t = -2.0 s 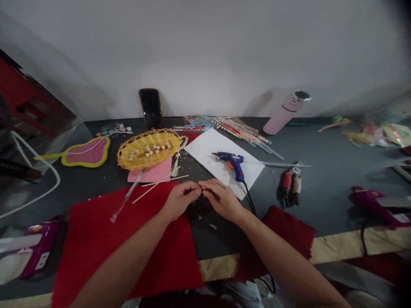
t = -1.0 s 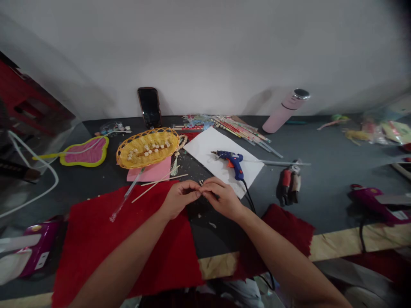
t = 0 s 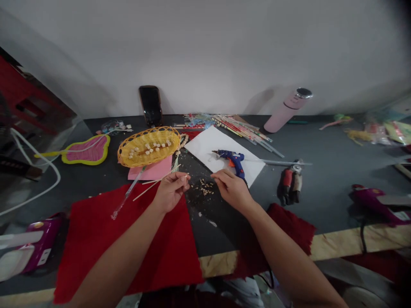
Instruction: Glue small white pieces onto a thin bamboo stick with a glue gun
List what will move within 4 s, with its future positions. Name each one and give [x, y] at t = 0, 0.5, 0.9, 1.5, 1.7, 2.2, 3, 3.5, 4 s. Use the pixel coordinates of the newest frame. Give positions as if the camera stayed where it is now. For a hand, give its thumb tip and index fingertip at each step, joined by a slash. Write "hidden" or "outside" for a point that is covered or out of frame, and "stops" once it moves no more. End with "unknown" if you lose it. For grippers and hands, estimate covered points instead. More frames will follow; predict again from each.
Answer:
blue hot glue gun: [233, 160] [233, 160] [233, 160] [233, 160] [233, 160] [233, 160] [233, 159] [234, 157] [250, 156]
right hand: [217, 179]/[211, 177] [210, 188]/[207, 188] [211, 185]/[202, 181] [217, 186]/[204, 180] [213, 186]/[204, 185] [211, 182]/[206, 182] [238, 169]/[243, 167] [239, 167]/[243, 170] [238, 174]/[237, 168]

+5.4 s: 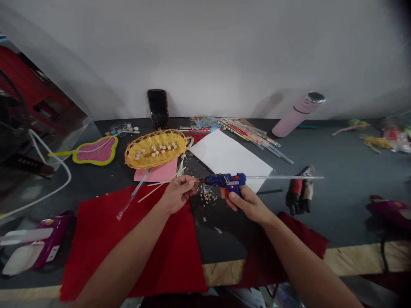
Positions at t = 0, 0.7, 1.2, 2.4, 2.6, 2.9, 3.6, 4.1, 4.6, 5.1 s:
blue hot glue gun: [227, 181] [227, 182] [227, 181] [229, 181] [228, 181] [228, 181] [228, 181] [244, 166] [240, 162] [239, 165]
right hand: [231, 193]/[225, 196] [231, 193]/[225, 198] [231, 193]/[225, 197] [231, 193]/[226, 196] [231, 193]/[225, 197] [230, 193]/[225, 196] [232, 193]/[226, 192] [243, 174]/[243, 170] [246, 174]/[249, 163] [208, 187]/[201, 187]

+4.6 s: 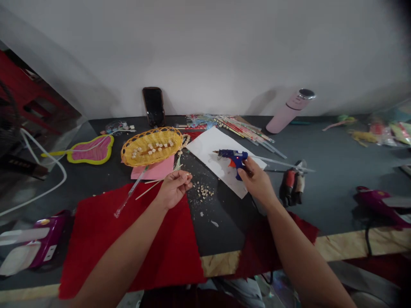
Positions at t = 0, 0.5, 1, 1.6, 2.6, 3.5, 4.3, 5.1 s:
short thin bamboo stick with white pieces: [190, 176] [189, 176] [191, 175] [191, 176] [198, 184] [199, 185] [199, 186] [193, 178]
left hand: [188, 177]/[186, 178] [187, 175]/[187, 178] [188, 176]/[187, 178] [189, 176]/[188, 178] [199, 185]/[198, 187] [199, 187]/[198, 187] [199, 189]/[198, 187] [192, 178]/[190, 180]
right hand: [241, 169]/[244, 158] [204, 182]/[197, 182] [206, 188]/[200, 189] [200, 190]/[198, 192] [205, 185]/[201, 185] [204, 186]/[201, 187] [204, 185]/[201, 188] [209, 183]/[205, 184]

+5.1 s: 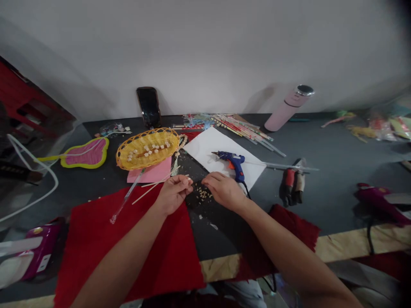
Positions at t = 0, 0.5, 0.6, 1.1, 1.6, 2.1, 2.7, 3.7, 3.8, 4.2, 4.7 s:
blue hot glue gun: [233, 161] [233, 161] [233, 161] [231, 161] [233, 161] [238, 154] [219, 175] [214, 181] stops
short thin bamboo stick with white pieces: [190, 181] [184, 177] [185, 177] [187, 178] [189, 178] [186, 176] stops
left hand: [189, 181]/[187, 183] [182, 177]/[180, 178] [183, 178]/[181, 179] [186, 178]/[183, 181] [187, 179]/[185, 179] [184, 176]/[183, 177] stops
right hand: [208, 185]/[203, 186] [209, 189]/[202, 189] [209, 187]/[201, 187] [236, 171]/[239, 170] [237, 171]/[242, 174] [238, 166]/[238, 166] [219, 188]/[213, 182] [215, 194]/[208, 185] stops

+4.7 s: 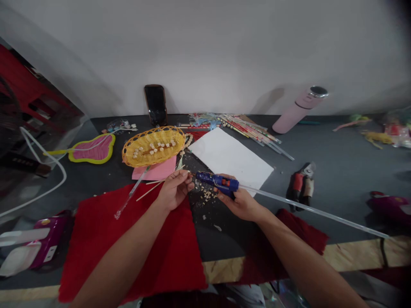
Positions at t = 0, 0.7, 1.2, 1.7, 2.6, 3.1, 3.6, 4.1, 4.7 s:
blue hot glue gun: [220, 182] [222, 181] [238, 162] stops
right hand: [220, 195]/[213, 183] [222, 192]/[216, 184] [240, 170]/[237, 169] [231, 177]/[222, 175] [215, 195]/[209, 194] [214, 194]/[211, 195] [225, 188]/[215, 189] [222, 192]/[213, 196] [217, 197]/[212, 196]

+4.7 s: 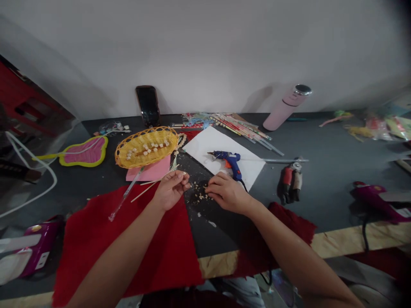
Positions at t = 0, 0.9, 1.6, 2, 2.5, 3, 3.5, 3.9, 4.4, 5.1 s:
short thin bamboo stick with white pieces: [186, 175] [197, 186] [200, 189] [200, 189] [200, 190] stops
left hand: [183, 176]/[183, 177] [196, 186]/[195, 187] [199, 190]/[198, 192] [200, 191]/[198, 192] [200, 192]/[198, 191] [201, 194]/[199, 194] stops

